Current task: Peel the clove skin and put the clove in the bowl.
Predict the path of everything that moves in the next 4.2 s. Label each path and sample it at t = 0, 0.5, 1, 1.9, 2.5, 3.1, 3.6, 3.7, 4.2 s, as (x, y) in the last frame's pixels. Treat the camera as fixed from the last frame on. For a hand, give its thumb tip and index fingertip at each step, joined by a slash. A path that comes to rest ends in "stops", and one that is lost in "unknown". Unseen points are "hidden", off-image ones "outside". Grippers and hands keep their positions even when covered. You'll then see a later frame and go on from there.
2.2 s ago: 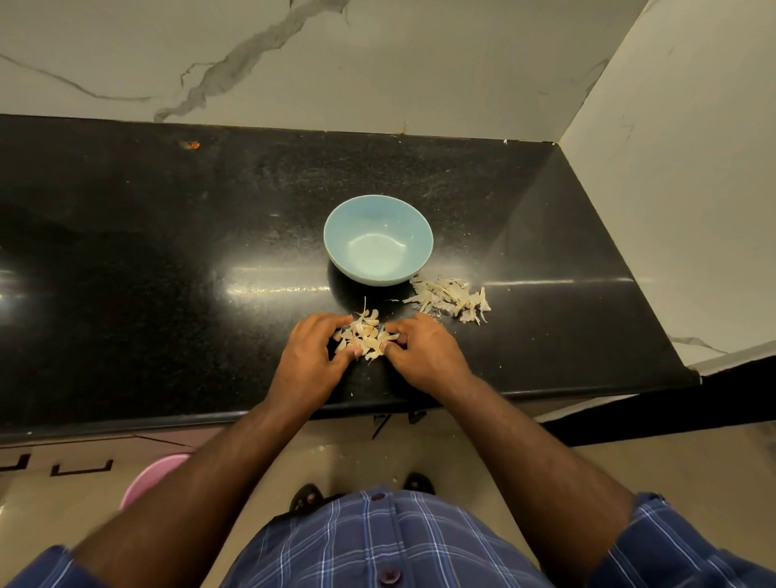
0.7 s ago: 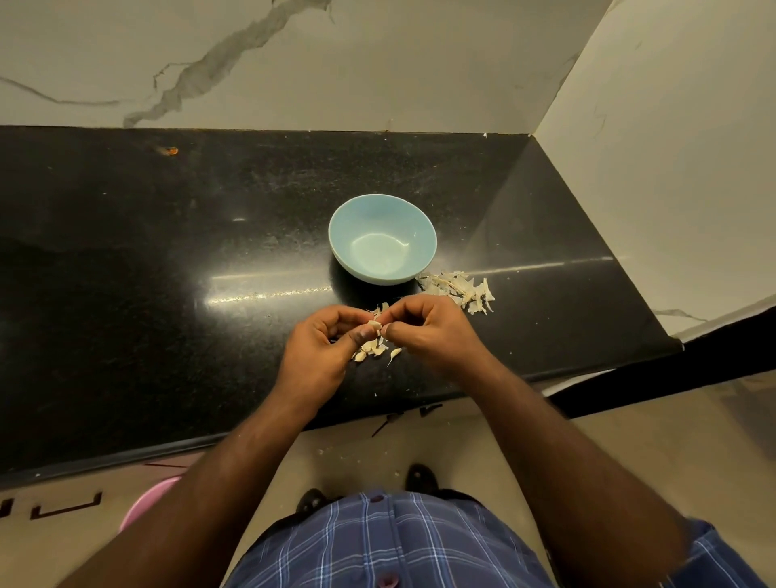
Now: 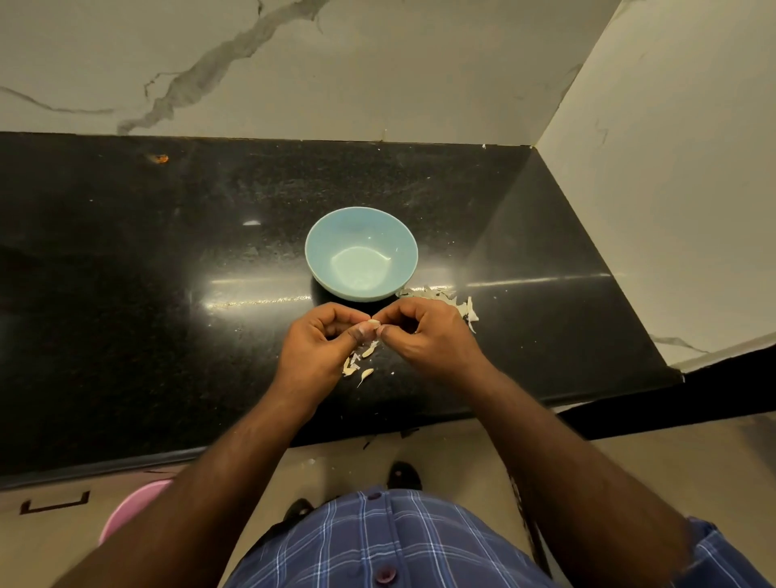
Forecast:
garlic clove: (375, 325) (388, 320) (390, 324) (387, 325) (386, 332) (384, 333) (382, 331) (383, 333) (379, 326)
left hand: (372, 325)/(369, 321) (379, 322)/(387, 327) (380, 324)/(390, 333) (377, 329)/(383, 331) (380, 339)/(380, 327) (378, 339)/(377, 326) (383, 337)/(380, 322) (385, 339)/(385, 324) (382, 330)/(379, 319)
right hand: (378, 322)/(375, 319) (391, 323)/(388, 312) (393, 327)/(393, 318) (392, 329)/(389, 310) (396, 335)/(394, 312) (395, 327)/(390, 301) (389, 328)/(391, 306) (389, 328)/(391, 306) (398, 336)/(391, 320)

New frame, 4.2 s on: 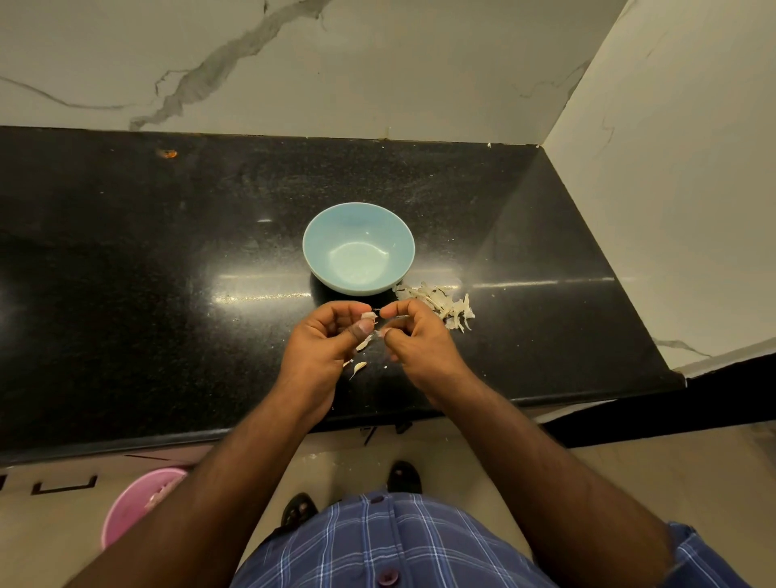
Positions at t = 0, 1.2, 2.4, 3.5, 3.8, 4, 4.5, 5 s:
left hand: (372, 322)/(370, 311) (369, 332)/(372, 323) (377, 329)/(377, 317) (372, 330)/(379, 320) (372, 332)/(375, 323) (369, 334)/(377, 323) (374, 330)/(374, 322) (375, 338)/(381, 325)
right hand: (390, 329)/(383, 313) (378, 333)/(380, 334) (387, 330)/(383, 329) (405, 314)/(401, 317) (429, 308)/(424, 304) (428, 306)/(427, 299) (385, 327)/(388, 316) (384, 335)/(391, 319)

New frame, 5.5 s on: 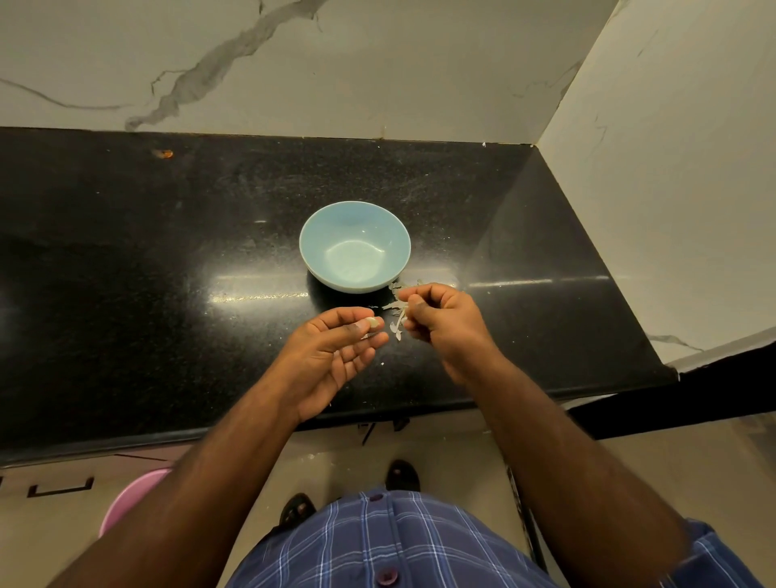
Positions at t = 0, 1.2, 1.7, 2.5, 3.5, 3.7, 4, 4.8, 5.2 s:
left hand: (370, 327)/(375, 315) (374, 325)/(363, 315) (376, 324)/(366, 313) (367, 324)/(355, 311) (376, 321)/(363, 304) (373, 322)/(363, 307) (372, 329)/(364, 311) (363, 317)/(360, 306) (365, 323)/(366, 310)
right hand: (410, 304)/(400, 299) (382, 317)/(379, 310) (386, 324)/(383, 310) (384, 320)/(378, 303) (379, 317)/(378, 296) (379, 316)/(383, 296) (380, 325)/(386, 307) (378, 319)/(384, 302) (372, 326)/(381, 305)

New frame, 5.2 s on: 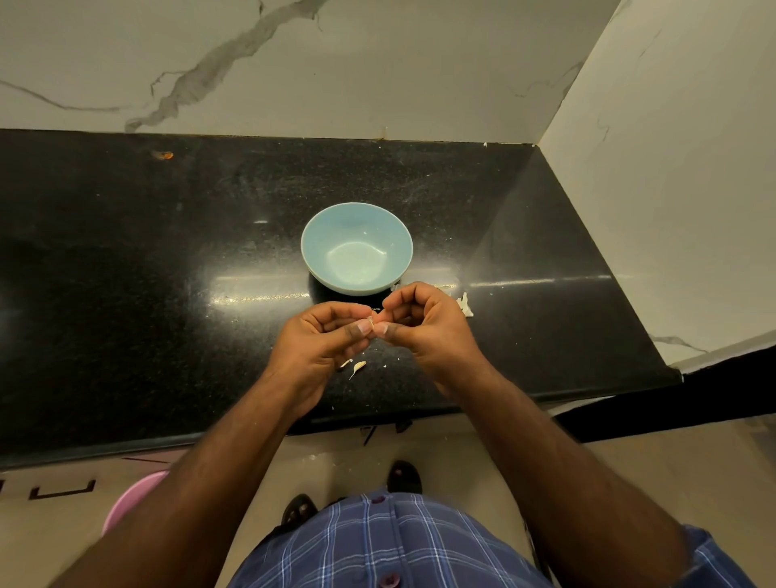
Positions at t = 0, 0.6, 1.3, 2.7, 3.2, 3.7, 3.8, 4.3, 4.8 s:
left hand: (368, 326)/(369, 313) (369, 331)/(373, 314) (375, 327)/(372, 317) (374, 328)/(373, 317) (375, 330)/(376, 321) (375, 332)/(386, 327) (376, 332)/(388, 328) (374, 334)/(384, 324) (371, 324)/(376, 320)
right hand: (375, 329)/(384, 309) (401, 319)/(391, 300) (378, 328)/(382, 321) (397, 320)/(393, 321) (387, 327)/(389, 305) (388, 324)/(383, 309) (389, 324)/(383, 311) (393, 335)/(389, 313) (385, 323)/(388, 306)

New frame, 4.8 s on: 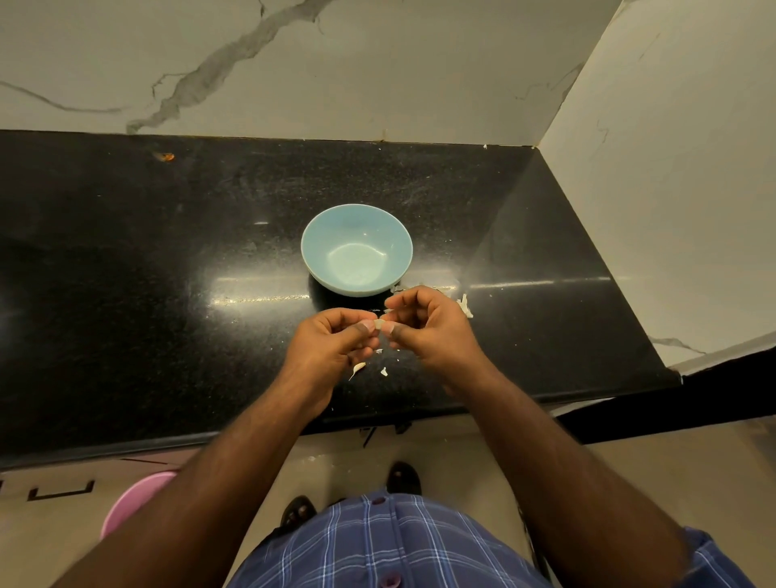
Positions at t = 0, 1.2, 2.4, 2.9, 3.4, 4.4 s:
left hand: (370, 325)/(376, 321) (374, 330)/(379, 328) (375, 335)/(383, 327) (378, 330)/(380, 333) (346, 330)/(355, 322) (323, 352)/(333, 338)
right hand: (385, 325)/(388, 307) (389, 328)/(387, 317) (424, 319)/(419, 307) (388, 339)/(386, 327) (414, 323)/(401, 313) (392, 299)/(388, 296)

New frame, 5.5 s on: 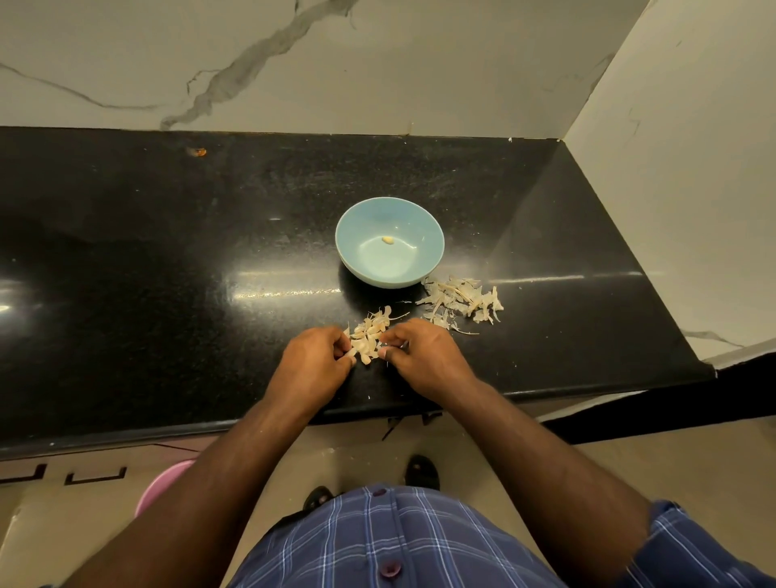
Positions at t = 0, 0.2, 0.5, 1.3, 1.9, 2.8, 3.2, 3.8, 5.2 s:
garlic clove: hidden (381, 344) (373, 326) (400, 316) (412, 313) (410, 317) stops
left hand: (352, 356)/(351, 348) (348, 348)/(347, 347) (369, 330)/(370, 327) (405, 319)/(408, 306) (408, 316)/(409, 310) (411, 322)/(410, 317) (407, 321)/(414, 308) (413, 321)/(410, 317) (405, 325)/(408, 312)
right hand: (382, 346)/(380, 333) (383, 341)/(379, 329) (375, 330)/(370, 314) (406, 326)/(409, 323) (416, 310)/(417, 308) (415, 321)/(414, 323) (414, 322)/(411, 324) (419, 308)/(413, 322) (414, 328)/(416, 325)

